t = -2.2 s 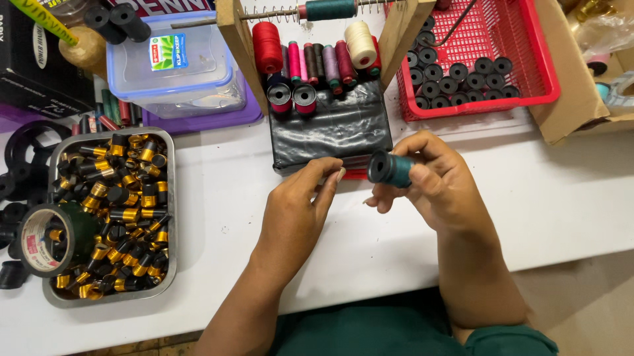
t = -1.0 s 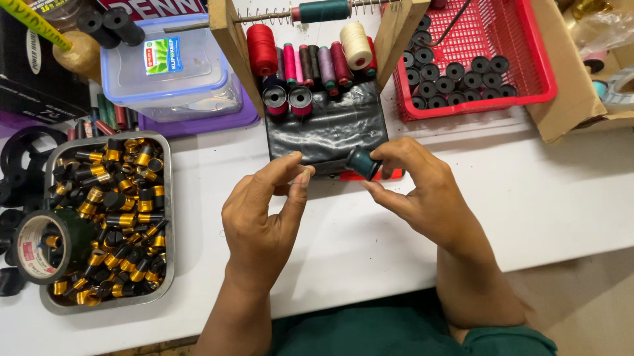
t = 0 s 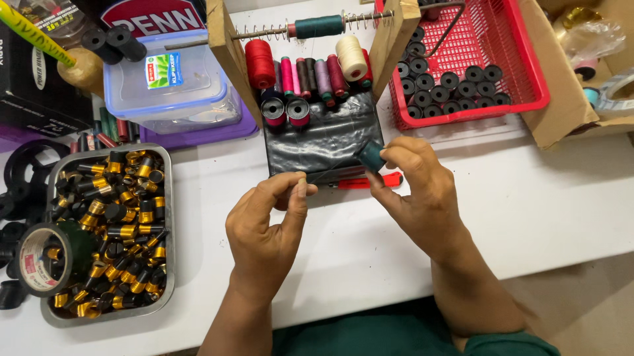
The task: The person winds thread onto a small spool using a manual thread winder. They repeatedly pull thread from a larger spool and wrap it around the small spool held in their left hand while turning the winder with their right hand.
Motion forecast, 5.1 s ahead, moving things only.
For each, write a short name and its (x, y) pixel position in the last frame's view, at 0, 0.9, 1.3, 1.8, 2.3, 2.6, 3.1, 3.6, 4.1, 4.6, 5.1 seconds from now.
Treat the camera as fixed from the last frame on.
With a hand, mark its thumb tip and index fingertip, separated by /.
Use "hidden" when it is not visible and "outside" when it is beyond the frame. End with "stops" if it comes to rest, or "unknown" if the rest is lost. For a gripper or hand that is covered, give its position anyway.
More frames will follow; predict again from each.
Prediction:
small black spool wrapped with teal thread: (371, 156) (378, 153) (381, 154) (384, 145) (381, 145) (379, 145) (384, 145) (383, 143) (381, 144) (381, 141) (384, 138)
left hand: (300, 188)/(301, 180) (315, 179)/(320, 175) (316, 179)/(322, 173) (323, 182)/(327, 177) stops
right hand: (368, 170)/(385, 154) (389, 168)/(395, 149) (396, 164)/(394, 147) (399, 156)/(399, 140) (401, 150)/(392, 140) (400, 150)/(388, 141) (407, 150)/(390, 142) (404, 153)/(391, 139) (400, 152)/(394, 135) (400, 148)/(397, 133) (395, 153)/(397, 131)

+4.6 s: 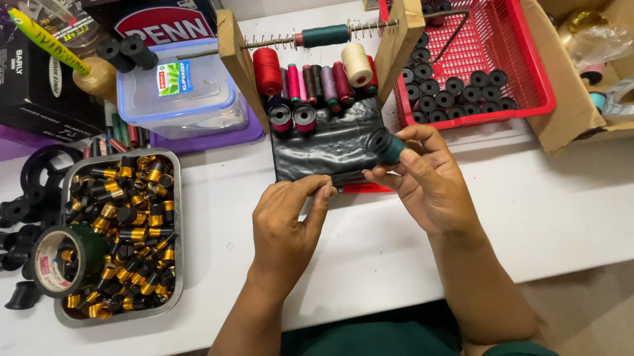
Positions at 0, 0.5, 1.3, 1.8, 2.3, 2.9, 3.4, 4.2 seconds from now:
small black spool wrapped with teal thread: (386, 146) (389, 144) (382, 156) (376, 169) (375, 171) (376, 172) (365, 211) (340, 240)
left hand: (325, 187)/(330, 181) (328, 186)/(330, 180) (333, 184)/(334, 179) (334, 185)/(340, 177) (331, 183)/(339, 172) (330, 181)/(337, 163) (323, 177)/(331, 153) (289, 185)/(287, 160)
right hand: (405, 154)/(402, 138) (400, 158)/(402, 136) (407, 159)/(393, 154) (402, 168)/(384, 162) (402, 168)/(382, 164) (403, 168)/(383, 164) (388, 208)/(368, 194) (350, 253)/(342, 228)

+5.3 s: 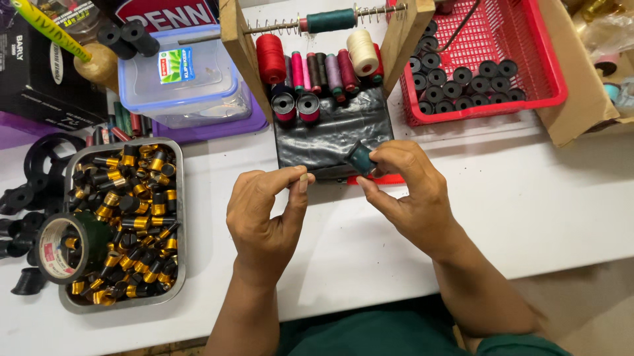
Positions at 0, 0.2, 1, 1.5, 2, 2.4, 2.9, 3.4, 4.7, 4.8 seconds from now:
small black spool wrapped with teal thread: (361, 158) (367, 158) (387, 151) (387, 154) (383, 158) (376, 164) (368, 186) (354, 267) (365, 154) (369, 152)
left hand: (302, 177)/(306, 169) (304, 175)/(308, 167) (324, 172)/(326, 165) (327, 173)/(328, 167) (335, 174)/(335, 167) (335, 174)/(339, 167) (333, 174)/(340, 163) (289, 162)/(297, 136) (296, 182)/(299, 176) (298, 181)/(301, 175)
right hand: (362, 176)/(372, 153) (366, 176)/(382, 153) (381, 169)/(405, 150) (396, 162)/(406, 147) (403, 163)/(391, 151) (401, 166)/(384, 157) (394, 186)/(371, 174) (372, 271)/(355, 249) (365, 171)/(380, 152) (367, 169)/(384, 150)

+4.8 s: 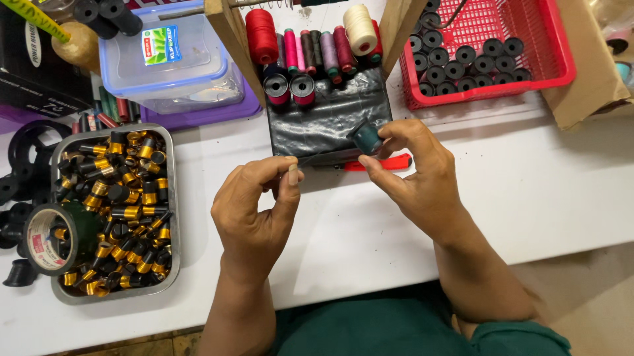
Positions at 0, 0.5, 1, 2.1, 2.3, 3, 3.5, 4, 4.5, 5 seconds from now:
small black spool wrapped with teal thread: (367, 137) (389, 126) (395, 128) (401, 135) (400, 139) (390, 160) (377, 188) (354, 209) (344, 163) (351, 152)
left hand: (291, 169)/(294, 162) (299, 165)/(304, 158) (302, 160)/(307, 155) (326, 167)/(330, 157) (328, 165)/(332, 156) (330, 165)/(336, 157) (327, 164)/(333, 155) (310, 159)/(316, 149) (311, 164)/(313, 155) (318, 168)/(323, 161)
right hand: (364, 156)/(382, 135) (385, 144)/(410, 125) (403, 141)/(419, 126) (433, 134)/(403, 130) (434, 137)/(397, 129) (422, 158)/(385, 147) (404, 183)/(376, 168) (371, 210)/(351, 192) (351, 180)/(352, 154) (356, 167)/(357, 146)

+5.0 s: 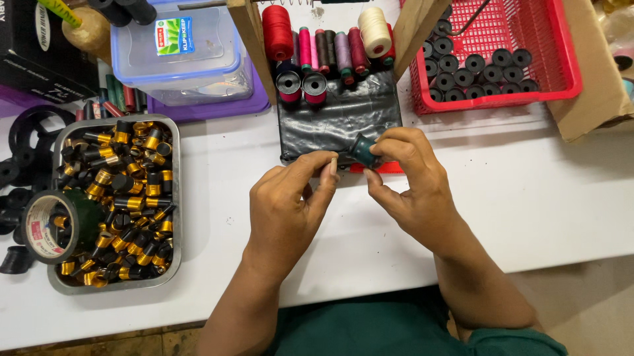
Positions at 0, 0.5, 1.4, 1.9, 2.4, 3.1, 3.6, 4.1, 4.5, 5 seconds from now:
small black spool wrapped with teal thread: (365, 151) (371, 150) (375, 154) (371, 154) (373, 154) (384, 155) (385, 154) (387, 154) (390, 152) (389, 149)
left hand: (332, 165)/(337, 158) (338, 168)/(347, 163) (350, 171)/(352, 153) (356, 176)/(360, 145) (358, 181)/(365, 146) (364, 190)/(372, 151) (364, 189)/(372, 147) (367, 189)/(376, 147) stops
right hand: (369, 166)/(372, 145) (374, 163)/(380, 144) (385, 168)/(392, 144) (379, 167)/(367, 142) (380, 166)/(370, 142) (377, 167)/(377, 138) (385, 166)/(379, 137) (377, 172)/(380, 138) (384, 164)/(383, 134) (378, 166)/(380, 133)

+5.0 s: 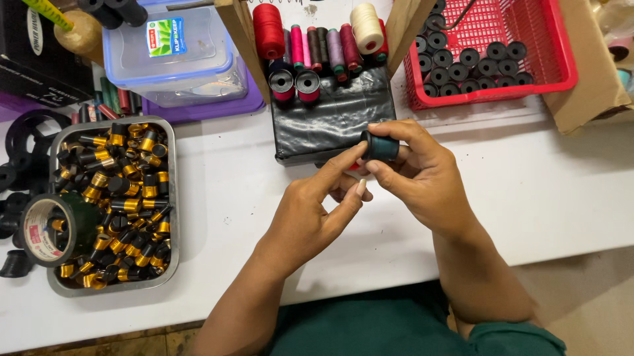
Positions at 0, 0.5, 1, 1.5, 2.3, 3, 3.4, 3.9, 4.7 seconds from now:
left hand: (361, 189)/(368, 144) (363, 188)/(369, 146) (363, 192)/(369, 145) (367, 197)/(369, 146) (371, 198)/(375, 148) (364, 190)/(358, 146) (367, 192)/(361, 140) stops
right hand: (371, 164)/(372, 130) (374, 161)/(374, 130) (374, 163)/(375, 129) (388, 149)/(377, 123) (379, 161)/(379, 124) (376, 151)/(381, 121) (380, 151)/(375, 125) (371, 160)/(376, 130) (372, 162)/(374, 129)

